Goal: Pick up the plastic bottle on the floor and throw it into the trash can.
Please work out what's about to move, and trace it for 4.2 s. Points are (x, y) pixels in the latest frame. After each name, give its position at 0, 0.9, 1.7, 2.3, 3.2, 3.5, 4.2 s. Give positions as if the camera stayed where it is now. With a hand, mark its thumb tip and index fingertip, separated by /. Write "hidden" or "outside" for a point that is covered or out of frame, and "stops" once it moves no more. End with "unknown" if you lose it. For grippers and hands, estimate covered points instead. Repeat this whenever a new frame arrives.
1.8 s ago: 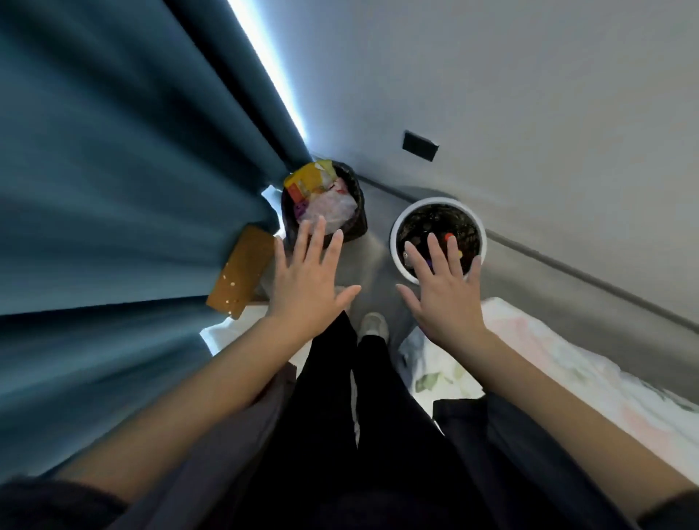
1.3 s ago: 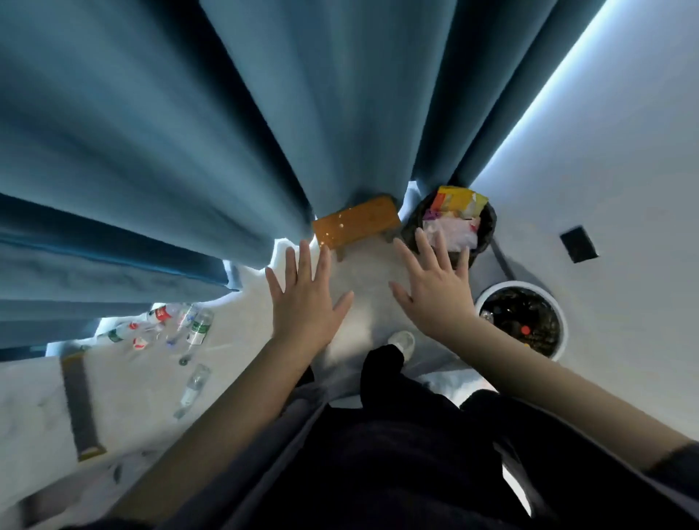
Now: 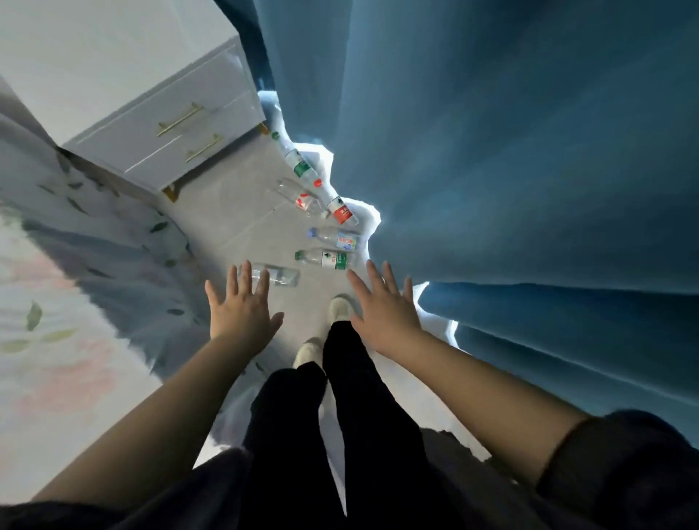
clear bottle with pale blue cap and label: (273, 275) (267, 274) (247, 232) (352, 265) outside outside outside
green-capped bottle with green label: (324, 259) (325, 259) (303, 197) (464, 312) outside outside outside
left hand: (285, 306)/(263, 261) (265, 284)/(271, 263) (244, 247)/(245, 214) (335, 309)/(347, 231) outside outside outside
right hand: (351, 306)/(351, 264) (319, 269)/(316, 248) (305, 219)/(309, 187) (418, 322)/(507, 286) outside outside outside

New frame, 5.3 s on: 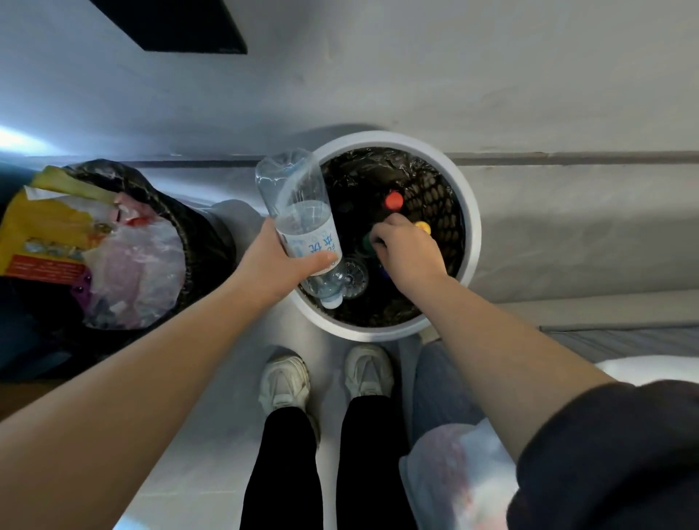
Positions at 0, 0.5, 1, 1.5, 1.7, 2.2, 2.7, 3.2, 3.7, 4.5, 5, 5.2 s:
clear bottle with pale blue cap and label: (304, 227) (405, 243) (390, 274) (394, 298) stops
left hand: (335, 255)/(307, 217) (404, 281)/(390, 232) (356, 303)/(357, 278) (274, 377)/(265, 293) unknown
right hand: (377, 242)/(372, 237) (421, 266)/(412, 203) (415, 286)/(393, 245) (458, 346)/(446, 255) unknown

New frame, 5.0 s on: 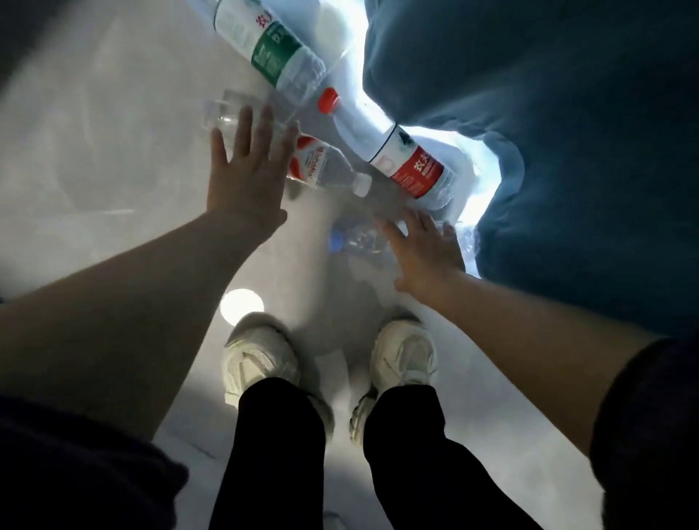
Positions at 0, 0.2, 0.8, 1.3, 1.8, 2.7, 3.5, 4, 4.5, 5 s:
white-capped bottle with red and white label: (297, 156) (290, 176) hidden hidden hidden hidden outside outside outside outside
blue-capped bottle with blue and white label: (384, 238) (387, 244) hidden hidden hidden hidden outside outside outside outside
left hand: (288, 210)/(289, 118) (279, 188)/(286, 138) unknown

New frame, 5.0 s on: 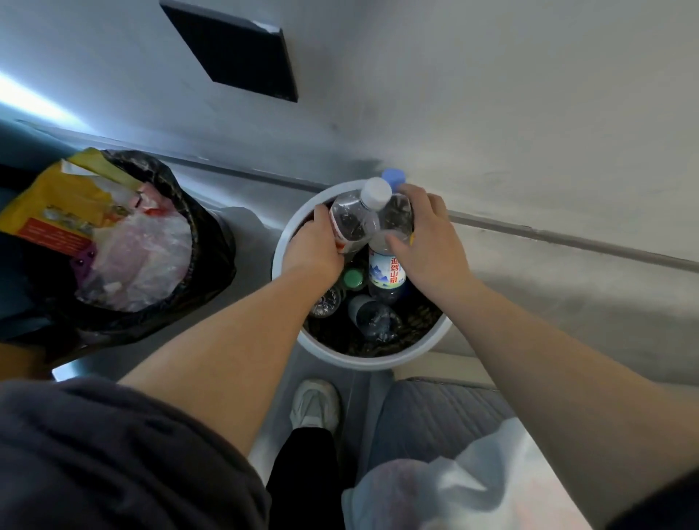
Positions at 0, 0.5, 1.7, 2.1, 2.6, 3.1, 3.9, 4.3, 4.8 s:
white-capped bottle with red and white label: (355, 219) (368, 206) (355, 211) stops
blue-capped bottle with blue and white label: (389, 240) (389, 249) (388, 255) stops
left hand: (338, 250)/(325, 217) (371, 226)/(361, 175) unknown
right hand: (389, 235)/(396, 183) (400, 213)/(403, 183) unknown

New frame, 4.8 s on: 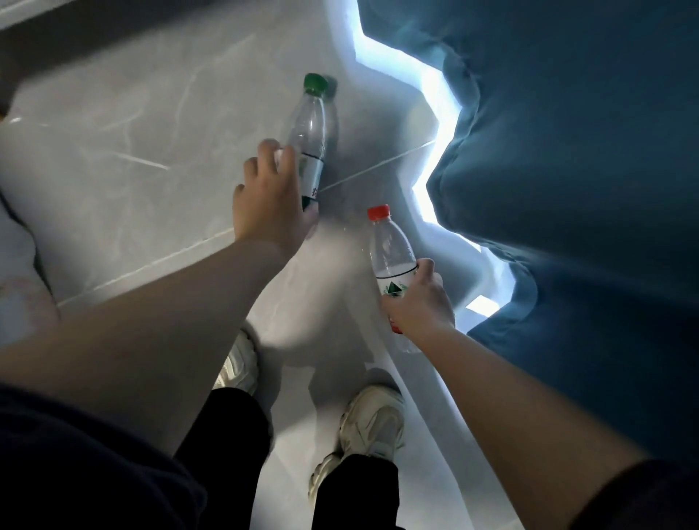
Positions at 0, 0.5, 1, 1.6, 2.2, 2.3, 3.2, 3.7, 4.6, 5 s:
green-capped bottle with green and white label: (304, 153) (300, 224) hidden hidden hidden hidden hidden outside outside outside
red-capped bottle with red label: (394, 273) (415, 260) hidden hidden hidden hidden hidden outside outside outside
left hand: (314, 204)/(290, 154) (320, 271)/(275, 225) unknown
right hand: (384, 291)/(413, 272) (390, 286)/(434, 253) unknown

